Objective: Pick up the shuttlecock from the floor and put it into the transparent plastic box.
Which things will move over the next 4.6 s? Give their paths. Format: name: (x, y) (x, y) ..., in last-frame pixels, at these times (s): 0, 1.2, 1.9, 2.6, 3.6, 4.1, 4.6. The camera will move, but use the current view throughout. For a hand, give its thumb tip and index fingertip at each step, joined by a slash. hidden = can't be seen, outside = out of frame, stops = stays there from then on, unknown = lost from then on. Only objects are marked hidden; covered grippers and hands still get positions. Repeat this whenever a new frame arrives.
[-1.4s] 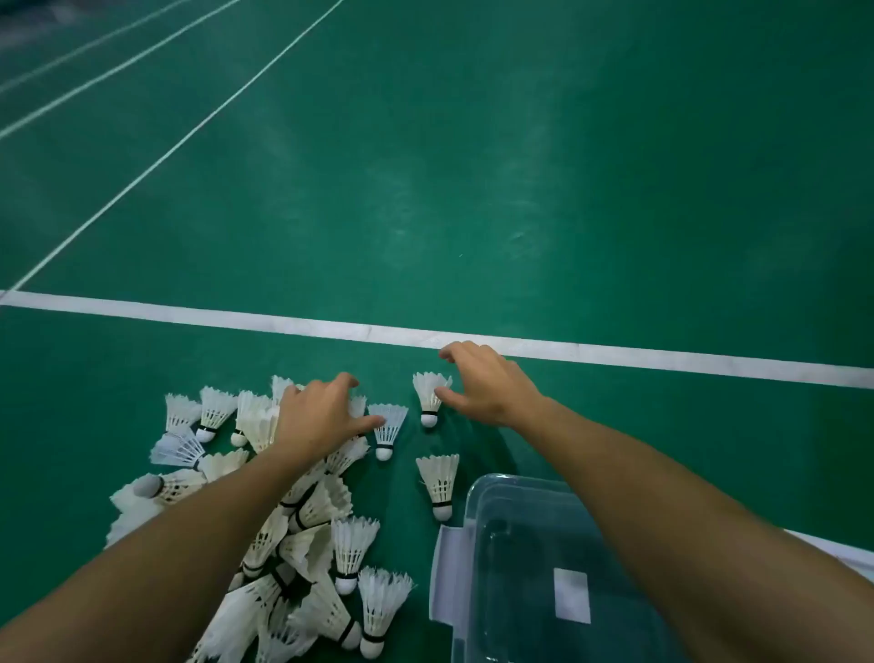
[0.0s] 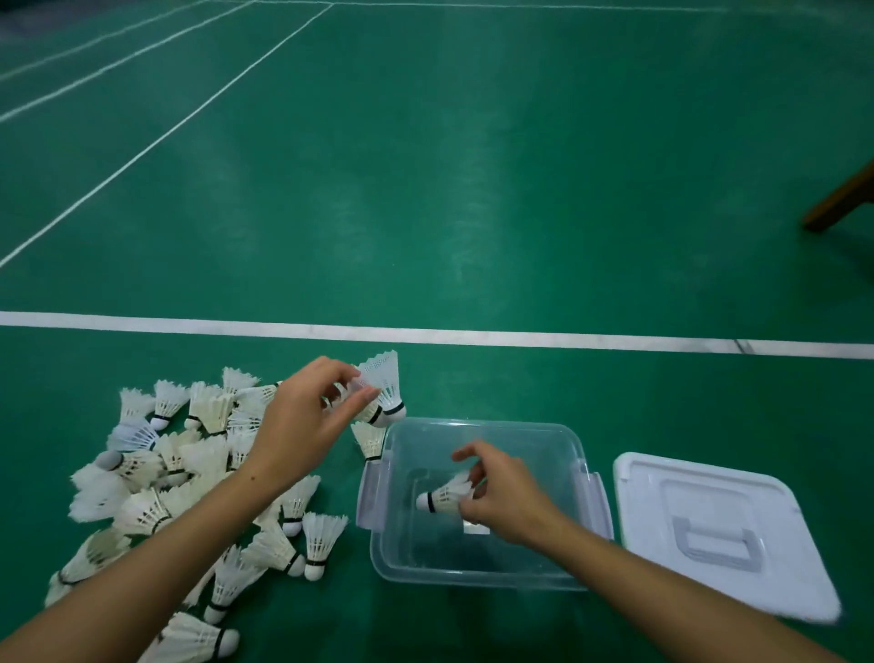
white feather shuttlecock: (445, 496) (429, 544) (429, 544) (429, 544) (429, 544) (428, 558) (431, 546)
bluish-white shuttlecock: (384, 383) (439, 443) (484, 515) (452, 544) (454, 551) (459, 550) (450, 558)
white feather shuttlecock: (362, 403) (414, 448) (413, 435) (425, 429) (503, 512) (480, 543) (473, 543)
left hand: (373, 390)/(362, 391) (438, 441)/(429, 435) (420, 445)/(414, 435) (422, 453)/(415, 448) (468, 540)/(481, 457) (455, 564)/(470, 494) (465, 555)/(471, 473)
right hand: (464, 505)/(454, 460) (450, 454)/(448, 410) (498, 517)/(491, 473) (451, 564)/(451, 507) (516, 514)/(509, 477) (492, 553)/(484, 500) (475, 565)/(476, 496)

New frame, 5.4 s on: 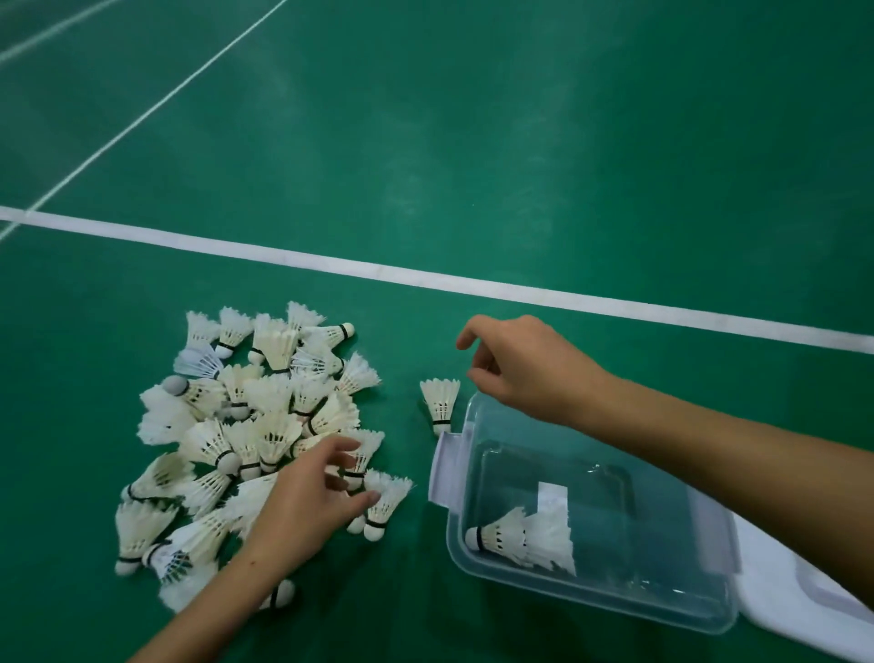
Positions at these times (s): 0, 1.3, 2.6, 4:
transparent plastic box: (587, 517) (592, 478) (650, 503) (650, 503)
cream feather shuttlecock: (440, 405) (446, 414) (558, 530) (569, 549)
white feather shuttlecock: (384, 503) (389, 510) (502, 444) (625, 476)
white feather shuttlecock: (359, 455) (378, 461) (452, 386) (542, 390)
left hand: (379, 494)/(358, 449) (383, 506)/(385, 486) (475, 466)/(466, 458) (556, 453)/(557, 432)
right hand: (477, 364)/(462, 343) (449, 408)/(438, 389) (584, 532)/(580, 503) (635, 475)/(644, 466)

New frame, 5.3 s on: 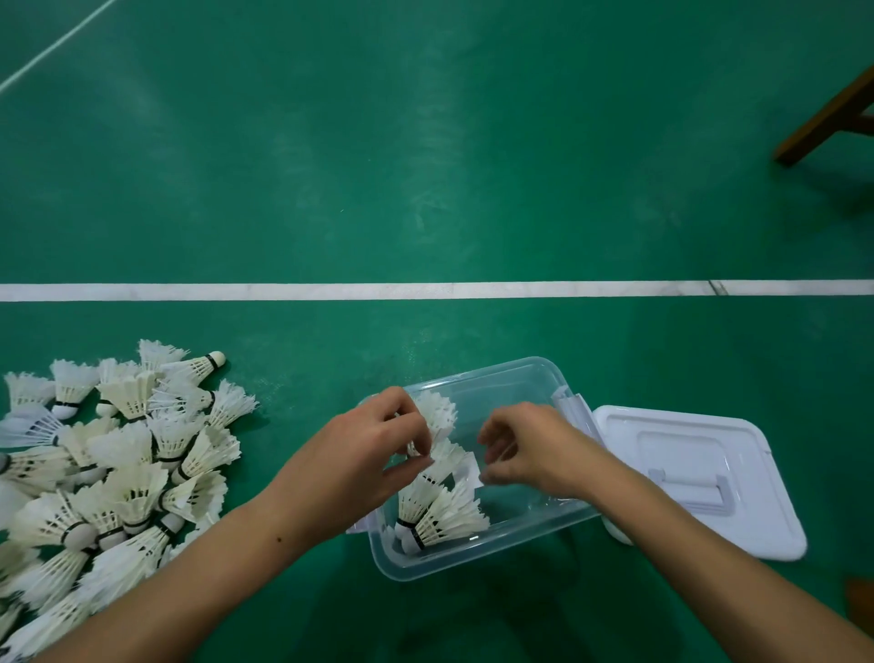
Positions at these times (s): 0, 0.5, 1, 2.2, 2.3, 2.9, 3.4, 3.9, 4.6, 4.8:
white feather shuttlecock: (430, 417) (469, 437) (509, 474) (480, 503) stops
cream feather shuttlecock: (197, 498) (197, 498) (197, 498) (197, 498) (197, 498) (197, 498) (182, 497) (298, 400) (498, 424) (480, 425)
cream feather shuttlecock: hidden hidden (209, 451) (209, 451) (209, 451) (209, 451) (209, 451) (222, 451) (304, 389) (361, 382)
cream feather shuttlecock: hidden hidden (137, 493) (137, 493) (137, 493) (137, 493) (129, 486) (178, 486) (280, 485) (340, 481)
left hand: (432, 460)/(424, 455) (474, 465)/(454, 450) (474, 526)/(462, 473) (467, 478)/(446, 423) (426, 478)/(399, 429) (128, 534)/(102, 507) (136, 501)/(119, 505) (222, 460)/(221, 415) (310, 428)/(303, 419) (368, 426)/(365, 414)
right hand: (479, 482)/(481, 447) (478, 455)/(481, 443) (528, 473)/(530, 465) (481, 452)/(493, 430) (441, 428)/(455, 410) (193, 489)/(208, 480) (176, 491)/(185, 468) (309, 410)/(317, 383) (509, 429)/(508, 401) (494, 426)/(490, 402)

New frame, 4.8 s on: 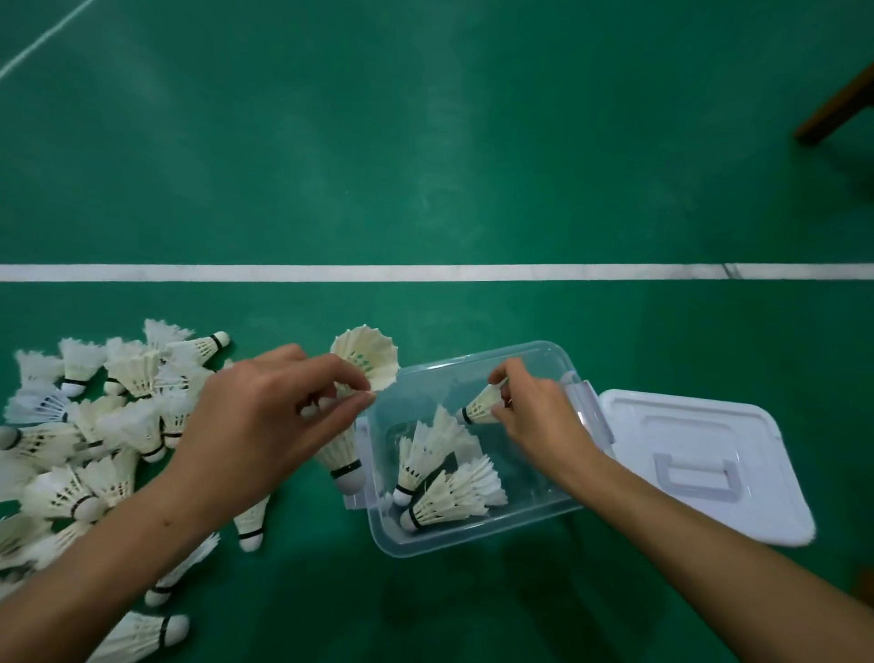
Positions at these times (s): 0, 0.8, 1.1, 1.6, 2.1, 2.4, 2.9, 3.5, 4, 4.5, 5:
white feather shuttlecock: (412, 473) (412, 473) (412, 473) (412, 473) (408, 492) (410, 488) (407, 488) (417, 461) stops
cream feather shuttlecock: (483, 406) (474, 433) (474, 433) (474, 433) (470, 431) (470, 429) (471, 423) (472, 426) (473, 428) (472, 431) (473, 421)
cream feather shuttlecock: (363, 360) (418, 381) (477, 394) (513, 391) (509, 415) (493, 424) (490, 425) (492, 425) (494, 426) (494, 429) (495, 419)
cream feather shuttlecock: (340, 455) (380, 467) (422, 463) (429, 478) (435, 486) (430, 483) (430, 482) (455, 459) (542, 401) (536, 407) (544, 410)
left hand: (368, 401)/(365, 390) (421, 413)/(414, 407) (474, 419)/(468, 411) (474, 425)/(477, 387) (471, 448)/(440, 420) (452, 432)/(455, 411) (481, 434)/(469, 384) (513, 471)/(517, 357) (460, 430)/(446, 403) (478, 445)/(459, 409) (461, 426)/(446, 420)
right hand: (498, 407)/(494, 382) (490, 427)/(496, 383) (481, 427)/(479, 377) (535, 407)/(534, 384) (528, 410)/(524, 396) (514, 415)/(511, 396) (506, 425)/(509, 395) (490, 441)/(486, 416) (553, 409)/(565, 414) (543, 414)/(549, 406) (548, 435)/(553, 422)

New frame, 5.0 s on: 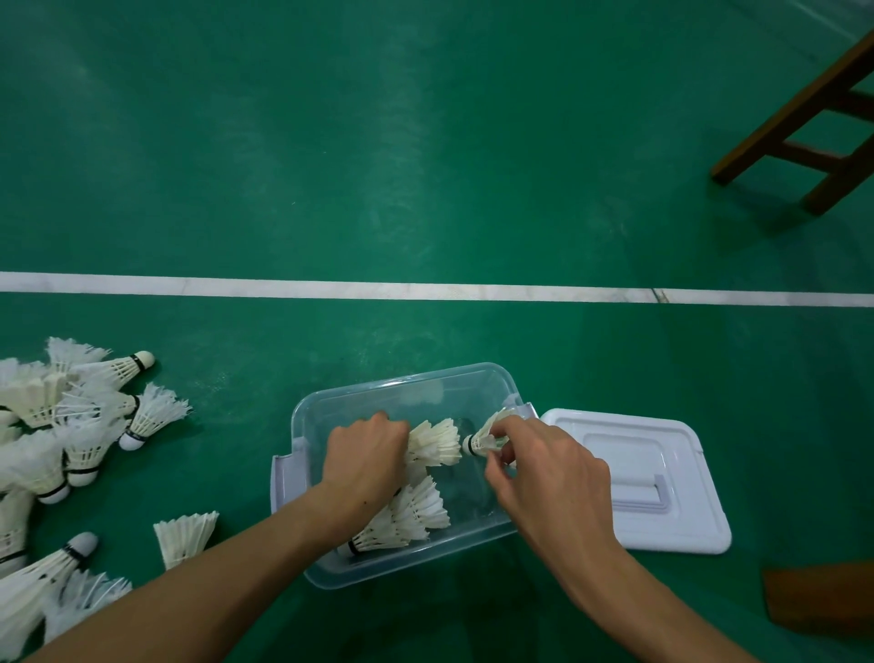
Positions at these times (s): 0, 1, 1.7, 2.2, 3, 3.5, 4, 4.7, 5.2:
cream feather shuttlecock: (489, 435) (476, 416) (450, 430) stops
white feather shuttlecock: (184, 539) (184, 539) (184, 539) (184, 539) (184, 539) (162, 570) (128, 523) (474, 465) (468, 474)
frayed bluish-white shuttlecock: (85, 600) (85, 600) (85, 600) (85, 600) (85, 600) (82, 592) (86, 541) (295, 463) (407, 470)
white shuttlecock with grey cork: (57, 566) (57, 566) (57, 566) (57, 566) (57, 566) (61, 557) (51, 517) (248, 438) (378, 452)
ragged white shuttlecock: hidden hidden hidden hidden hidden hidden (53, 595) (49, 617) (49, 617)
left hand: (408, 450)/(392, 445) (394, 470)/(389, 442) (382, 452)/(395, 424) (408, 441)/(400, 393) (65, 644)/(39, 597) (93, 629)/(60, 584) (100, 567)/(77, 535) (295, 521)/(281, 461) (416, 508)/(397, 458)
right hand: (492, 460)/(498, 447) (484, 430)/(486, 418) (476, 455)/(464, 445) (466, 439)/(464, 412) (147, 537)/(141, 503) (189, 556)/(158, 518) (146, 520)/(137, 459) (491, 464)/(487, 426) (489, 474)/(474, 434)

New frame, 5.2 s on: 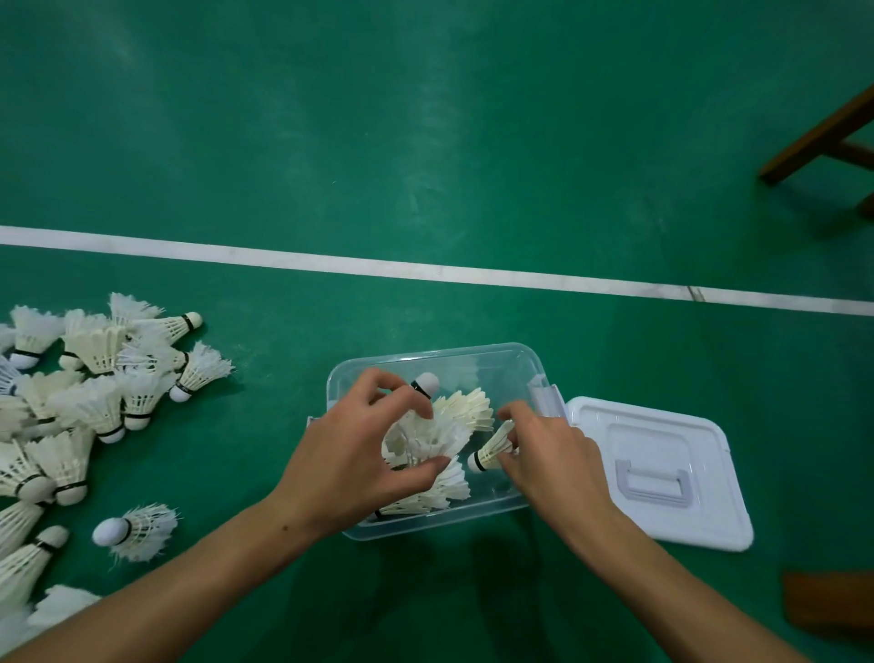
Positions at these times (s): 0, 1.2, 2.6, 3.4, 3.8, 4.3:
white feather shuttlecock: (493, 448) (467, 470) stops
frayed bluish-white shuttlecock: (440, 435) (462, 417) (513, 422) (473, 450) (494, 458) (494, 458)
white shuttlecock with grey cork: (411, 417) (432, 394) (441, 480) (422, 489) (435, 455) (519, 415)
left hand: (448, 469)/(431, 422) (467, 446)/(455, 393) (447, 484)/(452, 481) (432, 486)/(449, 488) (429, 452)/(437, 453) (501, 384)/(494, 401)
right hand: (514, 451)/(501, 411) (453, 442)/(457, 420) (516, 443)/(519, 443) (470, 454)/(472, 450) (490, 432)/(485, 405) (526, 443)/(531, 438)

